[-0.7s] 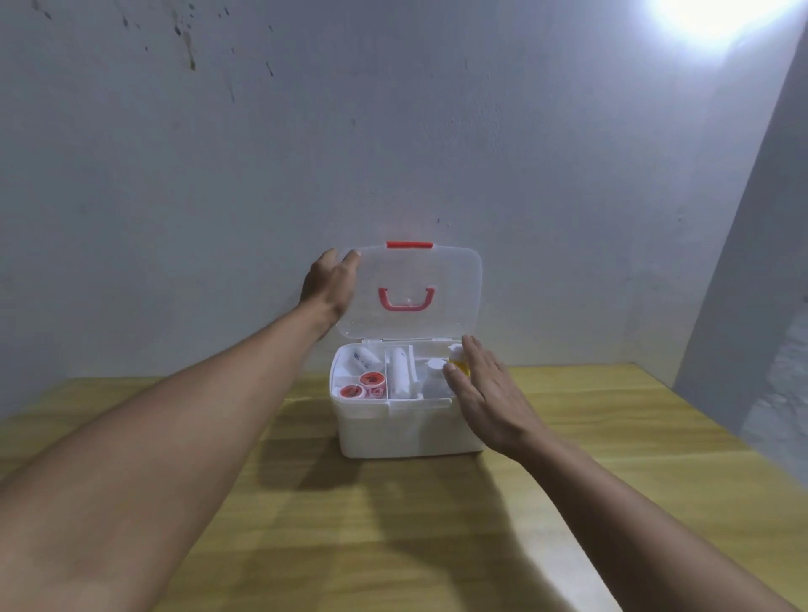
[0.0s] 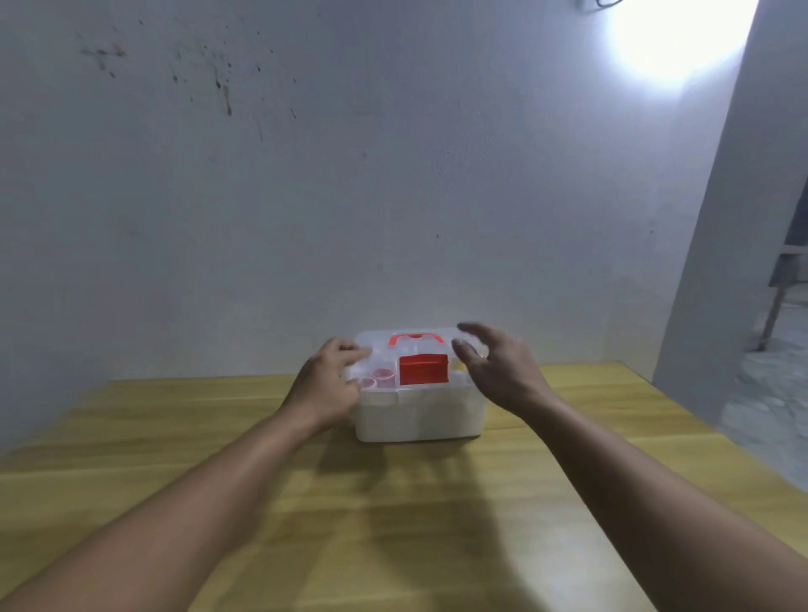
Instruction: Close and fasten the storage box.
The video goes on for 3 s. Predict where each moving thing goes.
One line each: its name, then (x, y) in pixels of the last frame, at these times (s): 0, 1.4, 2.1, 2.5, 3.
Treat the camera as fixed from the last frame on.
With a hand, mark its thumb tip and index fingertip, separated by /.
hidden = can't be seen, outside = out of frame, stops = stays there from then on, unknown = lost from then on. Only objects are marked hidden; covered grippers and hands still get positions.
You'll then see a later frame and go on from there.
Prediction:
white plastic first aid box with clear hinged lid and red latch: (419, 389) (418, 392) (414, 378) (410, 367) (411, 366)
left hand: (361, 378)/(368, 344) (417, 397)/(372, 361) (404, 385)/(369, 348) (399, 373)/(367, 339) (408, 388)/(365, 327)
right hand: (456, 338)/(458, 325) (435, 396)/(447, 348) (439, 380)/(440, 334) (433, 370)/(436, 328) (437, 382)/(441, 322)

